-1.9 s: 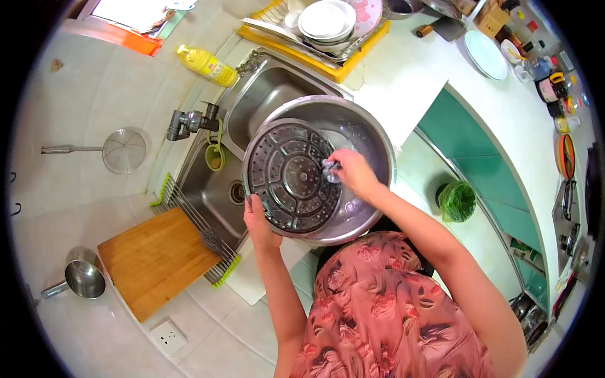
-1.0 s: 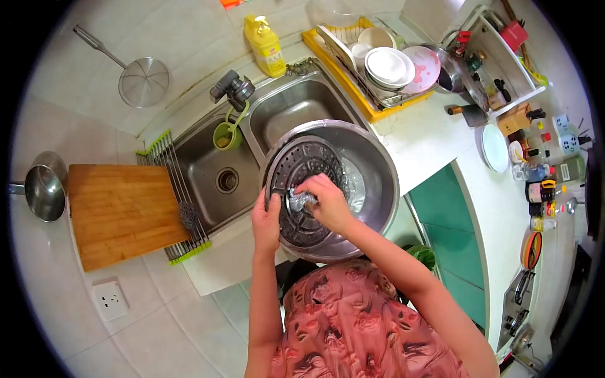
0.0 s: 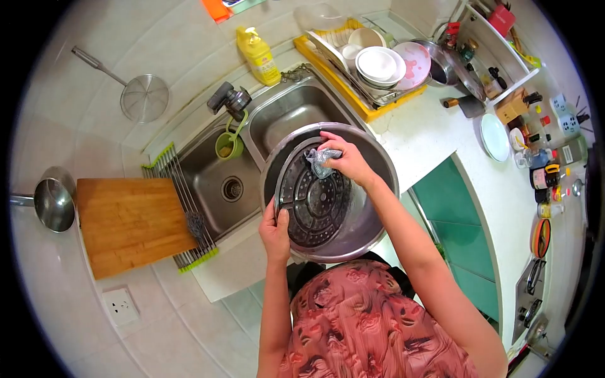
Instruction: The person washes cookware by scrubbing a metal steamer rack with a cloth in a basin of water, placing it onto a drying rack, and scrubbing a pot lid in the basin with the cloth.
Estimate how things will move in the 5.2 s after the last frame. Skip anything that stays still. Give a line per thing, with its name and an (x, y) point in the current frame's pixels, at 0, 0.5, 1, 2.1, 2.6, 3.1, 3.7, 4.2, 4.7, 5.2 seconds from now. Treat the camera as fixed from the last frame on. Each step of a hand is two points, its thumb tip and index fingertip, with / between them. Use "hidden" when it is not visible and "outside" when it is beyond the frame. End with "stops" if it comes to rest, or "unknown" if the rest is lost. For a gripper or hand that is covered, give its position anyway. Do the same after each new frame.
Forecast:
perforated metal steamer rack: (314, 194) (308, 199) (298, 197) (323, 191) (318, 198) stops
gray dishcloth: (321, 161) (297, 172) (359, 180) (313, 147) (353, 177) (330, 169) (304, 185) (301, 222) (351, 181) (342, 175)
left hand: (284, 208)/(277, 193) (289, 195)/(287, 182) (258, 196)/(266, 185) (295, 194)/(288, 181) (275, 194)/(276, 186) (277, 193)/(273, 185) (281, 190)/(275, 180) (267, 190)/(274, 184) (278, 188)/(283, 180) (281, 198)/(279, 185)
right hand: (322, 167)/(318, 152) (304, 172)/(295, 163) (364, 182)/(362, 172) (311, 149)/(311, 138) (357, 182)/(358, 171) (329, 175)/(328, 164) (314, 184)/(303, 180) (309, 230)/(306, 226) (357, 188)/(355, 175) (343, 178)/(344, 170)

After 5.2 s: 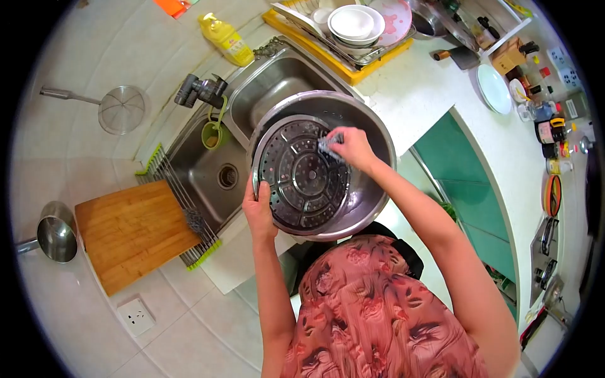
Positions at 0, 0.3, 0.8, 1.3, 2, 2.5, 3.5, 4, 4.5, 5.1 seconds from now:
perforated metal steamer rack: (302, 174) (294, 178) (287, 178) (288, 174) (298, 164) (318, 163) (295, 189) (307, 183) (313, 175) (306, 175)
gray dishcloth: (330, 146) (340, 155) (316, 167) (337, 169) (324, 189) (376, 146) (370, 194) (349, 163) (301, 180) (322, 137)
left hand: (264, 181)/(261, 167) (247, 186)/(250, 174) (243, 182)/(245, 169) (239, 178)/(245, 166) (260, 165)/(256, 152) (291, 163)/(287, 154) (214, 178)/(210, 168) (247, 166)/(240, 154) (260, 164)/(276, 154) (259, 176)/(260, 161)
right hand: (330, 148)/(331, 139) (347, 153)/(342, 149) (319, 172)/(315, 164) (348, 170)/(341, 162) (331, 194)/(323, 186) (372, 151)/(377, 128) (371, 200)/(360, 187) (355, 170)/(345, 158) (309, 183)/(299, 169) (330, 143)/(322, 130)

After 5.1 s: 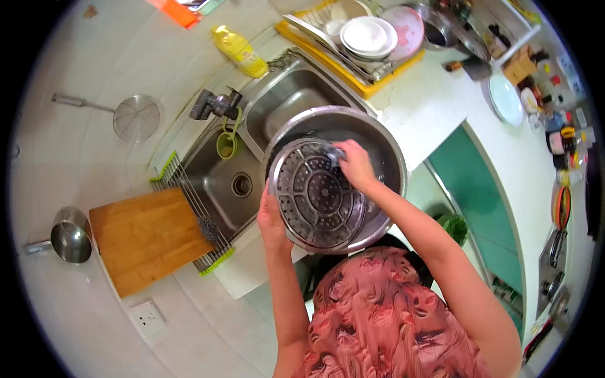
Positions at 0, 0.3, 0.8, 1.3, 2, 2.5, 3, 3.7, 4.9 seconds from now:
perforated metal steamer rack: (318, 193) (325, 191) (335, 161) (330, 154) (348, 160) (328, 163) (353, 118) outside outside
gray dishcloth: (335, 154) (342, 170) (353, 195) stops
clear plastic measuring jug: hidden outside outside outside outside outside outside outside (328, 8)
left hand: (272, 194)/(273, 178) (296, 205)/(287, 184) (220, 221)/(236, 198) (235, 216)/(252, 195) (259, 217)/(272, 193) (261, 214)/(263, 199) (309, 129)/(302, 121) outside (344, 7)/outside
right hand: (342, 159)/(335, 146) (342, 160)/(334, 114) (368, 132)/(370, 123) (376, 133)/(382, 125) (397, 140)/(403, 130) (376, 131)/(375, 119) (405, 75)/(399, 67) outside outside

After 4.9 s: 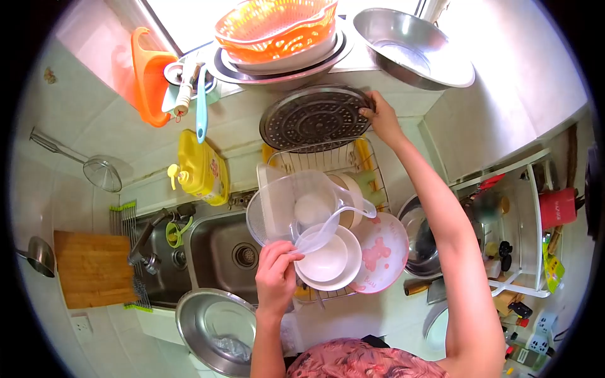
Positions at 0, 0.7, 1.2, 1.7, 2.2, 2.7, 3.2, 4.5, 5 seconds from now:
gray dishcloth: (230, 348) (230, 348) (230, 348) (230, 348) (230, 348) (230, 348) hidden (208, 344) (215, 340)
steel pot lid: (477, 232) (477, 232) (477, 232) (459, 241) (490, 264) (365, 334) (218, 354) (186, 341) (190, 349)
clear plastic measuring jug: (298, 210) (310, 235) (305, 215) stops
left hand: (292, 260)/(298, 257) (302, 288)/(309, 287) (332, 281)/(343, 270) (411, 305)/(422, 302) (408, 311)/(414, 299) (257, 367)/(283, 354) outside/(179, 375) (156, 350)/(158, 338) (158, 357)/(162, 346)
right hand: (360, 110)/(364, 98) (436, 194)/(439, 183) (462, 273)/(468, 267) (476, 246)/(482, 239) (500, 285)/(511, 272) (376, 370)/(380, 353) (253, 376)/(245, 364) (212, 342)/(212, 339) (220, 335)/(224, 332)

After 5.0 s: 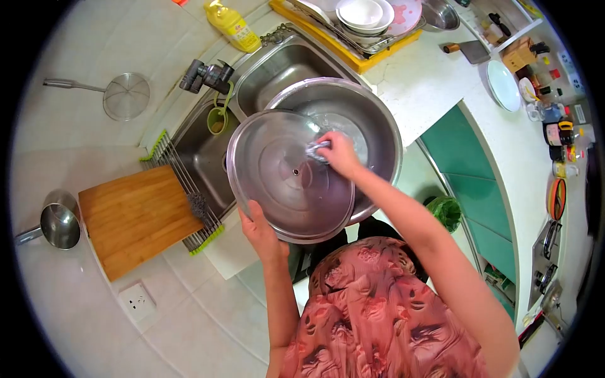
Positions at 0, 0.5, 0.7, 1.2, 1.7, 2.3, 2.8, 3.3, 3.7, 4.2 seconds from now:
gray dishcloth: (317, 150) (302, 169) (294, 160) (296, 132) (333, 175) (321, 169) (315, 166) (341, 143) (353, 125) (367, 104)
steel pot lid: (291, 176) (303, 164) (301, 161) (286, 158) (314, 155) (349, 139) (359, 148) (353, 154) (345, 158) (339, 153)
left hand: (247, 201)/(248, 186) (226, 185)/(245, 161) (237, 184)/(243, 161) (255, 175)/(238, 152) (282, 188)/(265, 155) (335, 207)/(343, 202) (306, 168)/(309, 156) (353, 170)/(347, 139) (369, 147)/(354, 116) (388, 137)/(374, 97)
right hand: (318, 151)/(321, 144) (304, 174)/(299, 158) (295, 165)/(290, 152) (296, 134)/(300, 123) (355, 144)/(383, 106) (396, 153)/(405, 154) (403, 170)/(410, 164) (395, 180)/(404, 170) (387, 183)/(399, 170) (380, 180)/(394, 171)

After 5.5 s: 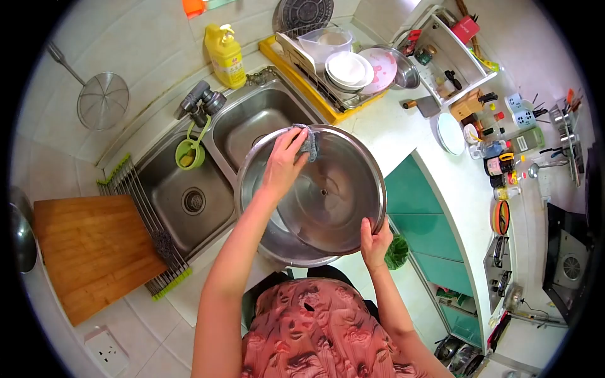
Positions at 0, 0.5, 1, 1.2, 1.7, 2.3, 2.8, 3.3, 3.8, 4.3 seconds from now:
gray dishcloth: (306, 142) (318, 177) (281, 210) (298, 209) (333, 214) (362, 194) (354, 168) (304, 175) (296, 185) (311, 195)
steel pot lid: (328, 190) (332, 191) (336, 190) (336, 191) (335, 196) (329, 193) (318, 194) (325, 198) (318, 195) (338, 200)
left hand: (305, 156)/(306, 132) (316, 194)/(322, 174) (271, 212)/(275, 207) (287, 213)/(288, 205) (335, 232)/(328, 209) (366, 217)/(357, 186) (341, 180)/(356, 157) (290, 181)/(299, 155) (280, 192)/(281, 166) (298, 190)/(289, 163)
right hand: (365, 218)/(370, 220) (369, 213)/(374, 213) (372, 212)/(376, 214) (373, 213)/(377, 213) (370, 219)/(375, 211) (364, 219)/(371, 212) (359, 222)/(365, 221) (364, 197)/(369, 185) (360, 175)/(365, 162) (323, 194)/(324, 185)

